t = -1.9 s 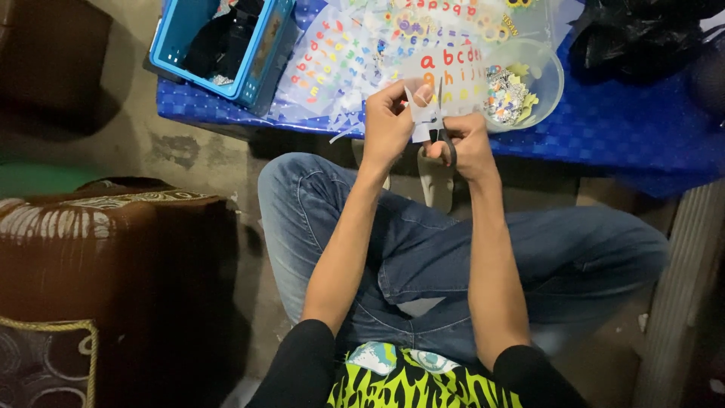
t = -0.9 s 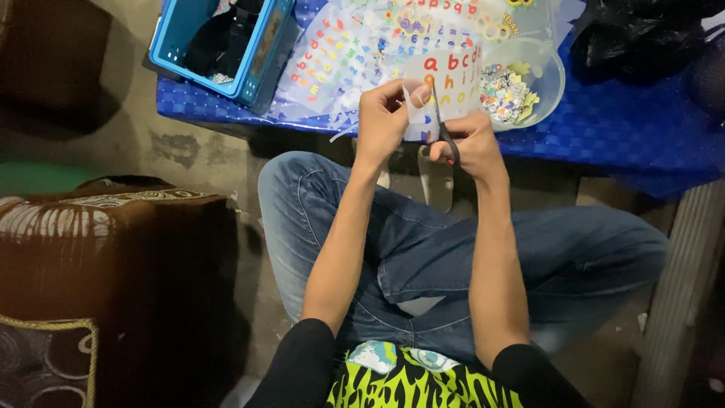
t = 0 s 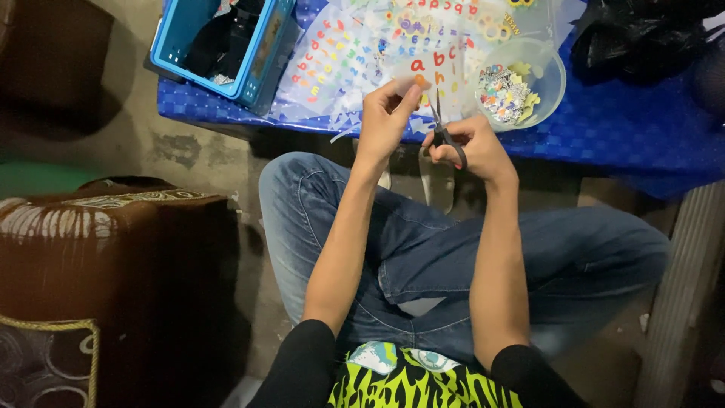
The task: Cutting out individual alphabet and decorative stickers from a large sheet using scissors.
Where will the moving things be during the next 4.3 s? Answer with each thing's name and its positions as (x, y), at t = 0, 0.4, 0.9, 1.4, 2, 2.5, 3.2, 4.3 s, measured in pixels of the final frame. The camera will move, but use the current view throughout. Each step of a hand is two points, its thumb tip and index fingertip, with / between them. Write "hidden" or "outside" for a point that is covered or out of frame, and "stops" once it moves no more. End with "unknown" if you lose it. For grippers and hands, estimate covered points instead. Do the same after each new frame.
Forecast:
translucent alphabet sticker sheet: (439, 79) (447, 84) (468, 102) (466, 93) (425, 67) (440, 78) (435, 79) (425, 77)
left hand: (418, 90)/(425, 84) (424, 93)/(424, 84) (423, 88)/(428, 88) (421, 96)/(421, 91) (405, 81)/(411, 78) (429, 85)/(430, 86) (430, 93)/(426, 95) (425, 87)/(419, 101)
right hand: (430, 156)/(428, 147) (427, 151)/(429, 143) (421, 146)/(438, 154) (417, 143)/(429, 148) (418, 150)/(423, 147) (418, 141)/(425, 137) (415, 141)/(429, 144) (412, 140)/(428, 144)

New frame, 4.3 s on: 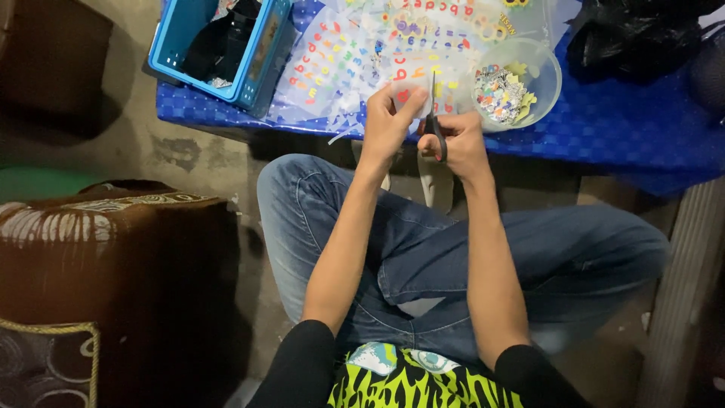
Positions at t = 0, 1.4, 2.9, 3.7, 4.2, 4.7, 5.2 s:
black-handled scissors: (432, 116) (437, 117) (435, 114) (427, 108) (422, 124) (484, 88) (501, 68)
translucent alphabet sticker sheet: (424, 77) (418, 68) (418, 66) (406, 56) (391, 63) (439, 58) (455, 57)
small yellow letter sticker cutout: hidden hidden hidden hidden hidden (444, 116) (444, 133)
left hand: (424, 88)/(418, 101) (430, 92)/(424, 102) (419, 87)/(416, 102) (412, 85)/(418, 92) (399, 88)/(405, 82) (443, 113)/(443, 105) (440, 133)/(438, 110)
right hand: (411, 140)/(427, 144) (414, 134)/(433, 149) (412, 130)/(426, 141) (409, 121)/(416, 135) (410, 145)/(417, 156) (453, 89)/(460, 101) (476, 64)/(484, 56)

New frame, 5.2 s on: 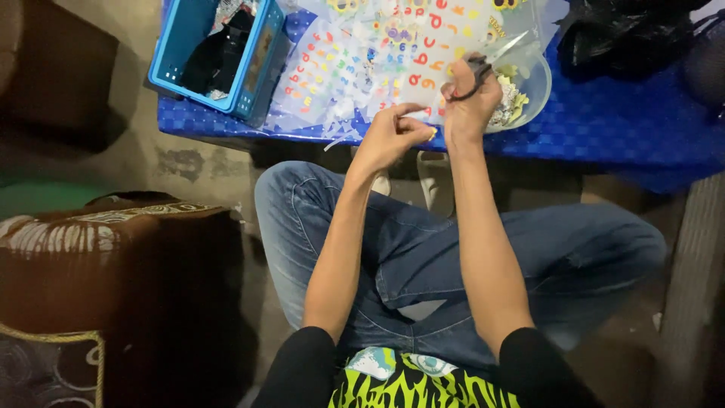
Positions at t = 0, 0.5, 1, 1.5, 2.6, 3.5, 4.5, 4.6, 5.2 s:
black-handled scissors: (485, 68) (430, 64) (442, 71) (466, 61) (439, 99) (423, 114) (422, 108) stops
translucent alphabet sticker sheet: (439, 59) (395, 60) (402, 70) (416, 54) (373, 32) (395, 66) stops
left hand: (428, 134)/(426, 111) (522, 86)/(511, 100) (521, 77)/(524, 66) (388, 67)/(368, 51) (383, 70)/(389, 73) (410, 89)/(404, 92) (405, 87)/(402, 91) (408, 88)/(408, 93) (409, 100)/(390, 68)
right hand: (459, 65)/(467, 57) (425, 76)/(435, 61) (445, 65)/(452, 51) (440, 63)/(451, 53) (410, 115)/(419, 107) (403, 132)/(430, 146) (400, 125)/(417, 141) (403, 124)/(419, 141) (409, 119)/(422, 139)

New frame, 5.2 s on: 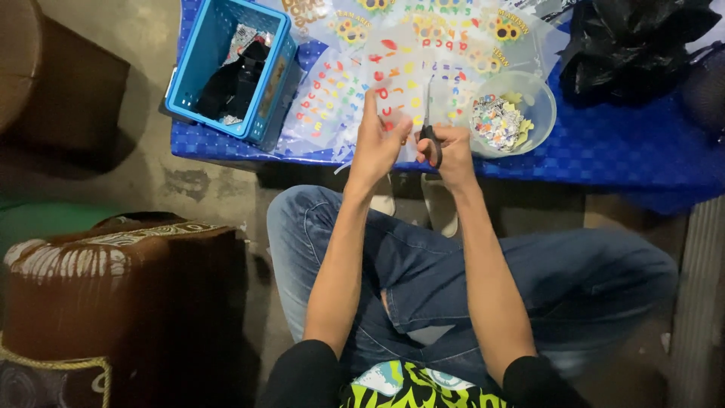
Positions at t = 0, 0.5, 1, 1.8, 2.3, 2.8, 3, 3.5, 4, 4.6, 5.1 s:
black-handled scissors: (426, 127) (424, 121) (422, 118) (426, 115) (426, 111) (428, 108) (439, 104) (428, 104) (409, 125) (407, 125) (414, 122)
translucent alphabet sticker sheet: (399, 86) (400, 89) (399, 91) (403, 96) (402, 98) (402, 103) (394, 108) (386, 126) (380, 118) (380, 122) (388, 120)
left hand: (410, 120)/(392, 90) (406, 122)/(386, 85) (406, 123)/(381, 90) (410, 133)/(388, 97) (410, 137)/(387, 100) (413, 143)/(392, 105) (401, 148)/(379, 109) (394, 116)/(391, 112) (381, 114)/(377, 105) (381, 118)/(368, 99) (389, 119)/(382, 103)
right hand: (410, 138)/(423, 157) (407, 126)/(423, 151) (402, 121)/(420, 150) (410, 108)/(426, 141) (410, 106)/(425, 138) (410, 103)/(427, 136) (424, 96)/(425, 122) (400, 115)/(412, 122) (389, 145)/(400, 139) (391, 147)/(410, 153) (392, 138)/(415, 153)

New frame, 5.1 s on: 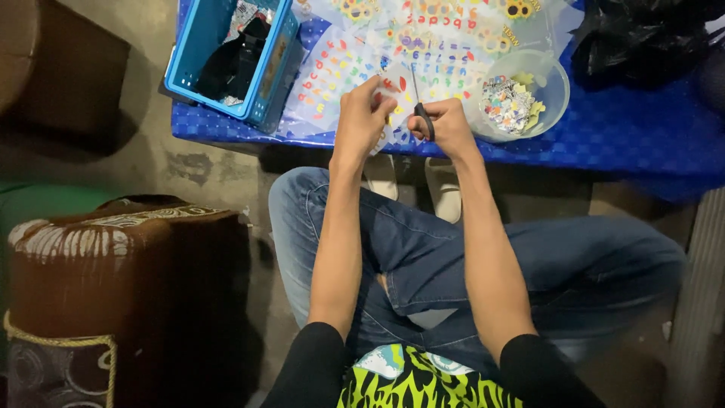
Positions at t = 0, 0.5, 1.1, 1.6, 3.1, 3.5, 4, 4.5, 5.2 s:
black-handled scissors: (419, 104) (419, 102) (421, 108) (454, 84) (455, 73) (465, 74) (488, 69) (485, 75) (413, 106)
translucent alphabet sticker sheet: (393, 102) (393, 103) (394, 109) (412, 101) (435, 80) (423, 65) (448, 48) (439, 40) (401, 50)
left hand: (393, 101)/(387, 84) (390, 104)/(386, 90) (391, 115)/(382, 89) (402, 111)/(394, 71) (410, 90)/(380, 64) (406, 89)/(404, 65) (421, 89)/(408, 57) (404, 78)/(412, 87) (392, 77)/(395, 78)
right hand: (397, 122)/(420, 138) (405, 120)/(412, 125) (407, 127)/(420, 134) (433, 92)/(438, 83) (439, 97)/(440, 74) (454, 86)/(449, 80) (459, 80)/(478, 67) (454, 81)/(471, 68) (403, 135)/(402, 114)

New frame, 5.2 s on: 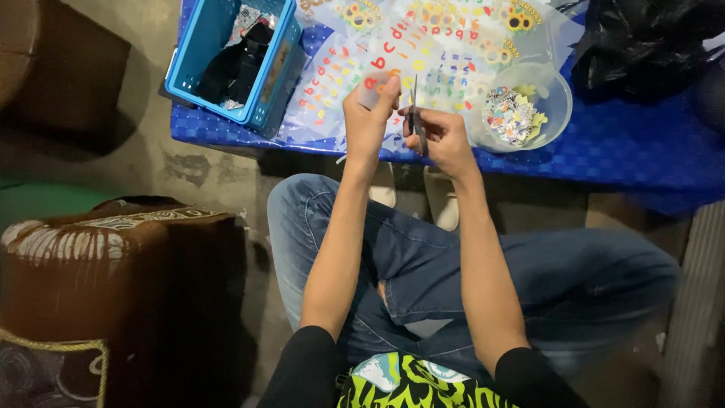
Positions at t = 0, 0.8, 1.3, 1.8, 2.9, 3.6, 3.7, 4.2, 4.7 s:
black-handled scissors: (413, 112) (425, 111) (425, 119) (424, 126) (420, 125) (424, 130) stops
translucent alphabet sticker sheet: (403, 57) (413, 60) (418, 63) (429, 71) (427, 75) (417, 81) (412, 82) (419, 83) (418, 81)
left hand: (394, 83)/(397, 84) (408, 88)/(409, 91) (406, 94)/(406, 98) (404, 96)/(405, 104) (414, 92)/(404, 113) (396, 97)/(398, 99) (399, 98)/(402, 99) (403, 101)/(402, 103) (400, 93)/(396, 116)
right hand: (403, 141)/(402, 120) (416, 138)/(416, 133) (419, 147)/(415, 137) (424, 158)/(420, 145) (422, 153)/(420, 156) (428, 166)/(416, 150) (426, 163)/(417, 146) (423, 162)/(421, 154) (423, 166)/(420, 152)

